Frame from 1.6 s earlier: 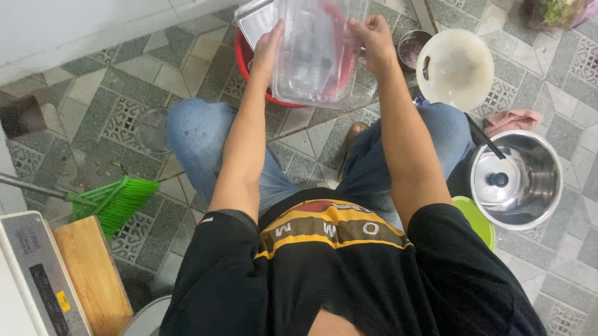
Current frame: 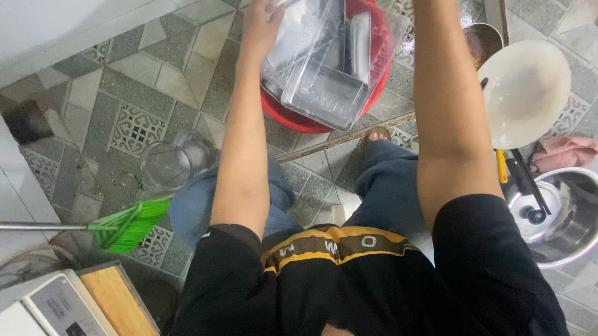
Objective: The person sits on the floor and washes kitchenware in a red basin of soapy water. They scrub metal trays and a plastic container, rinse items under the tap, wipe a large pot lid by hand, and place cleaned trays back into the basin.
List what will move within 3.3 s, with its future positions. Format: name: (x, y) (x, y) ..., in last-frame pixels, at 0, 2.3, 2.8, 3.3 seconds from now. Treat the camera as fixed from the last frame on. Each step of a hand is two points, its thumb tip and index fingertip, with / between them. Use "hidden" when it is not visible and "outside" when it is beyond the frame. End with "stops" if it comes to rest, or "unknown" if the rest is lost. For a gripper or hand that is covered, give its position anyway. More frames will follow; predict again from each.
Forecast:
clear plastic clamshell container: hidden (372, 24) (332, 26) (315, 27)

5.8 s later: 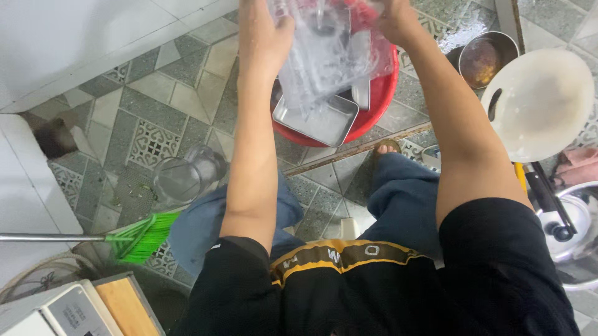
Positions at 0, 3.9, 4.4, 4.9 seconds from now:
clear plastic clamshell container: (327, 51) (276, 46) (332, 39) (382, 56)
left hand: (284, 14)/outside (211, 18)/outside (290, 35)/(273, 9) outside/(335, 6)

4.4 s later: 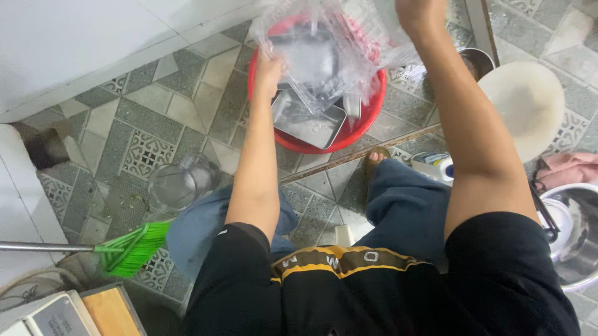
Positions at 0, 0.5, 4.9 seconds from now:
clear plastic clamshell container: (327, 49) (375, 61) (317, 32)
left hand: (288, 44)/(273, 21) (323, 7)/(331, 18) outside

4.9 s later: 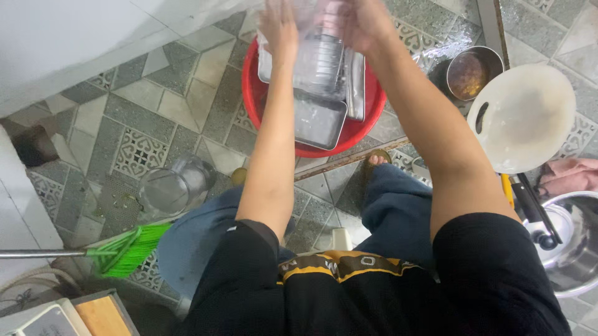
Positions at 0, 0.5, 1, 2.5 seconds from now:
clear plastic clamshell container: (313, 33) (317, 36) (321, 40) (307, 155)

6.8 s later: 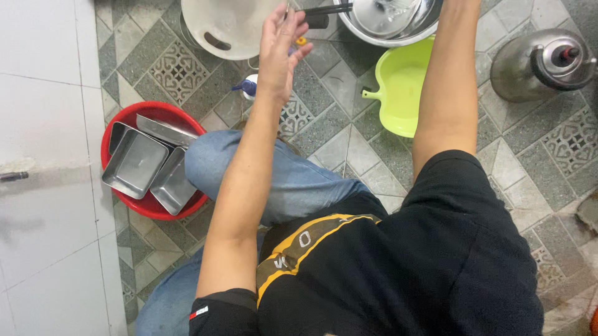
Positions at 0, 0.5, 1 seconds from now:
left hand: (291, 3)/outside outside outside

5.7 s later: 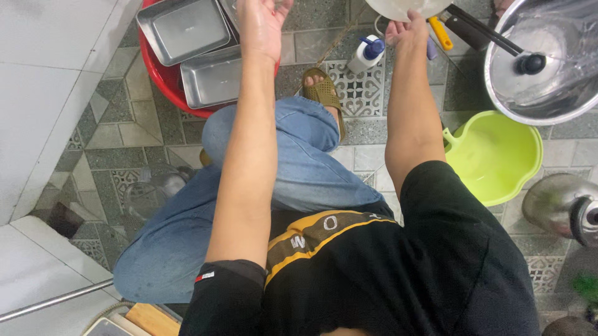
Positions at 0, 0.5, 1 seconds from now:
round white cutting board: (408, 6) outside outside

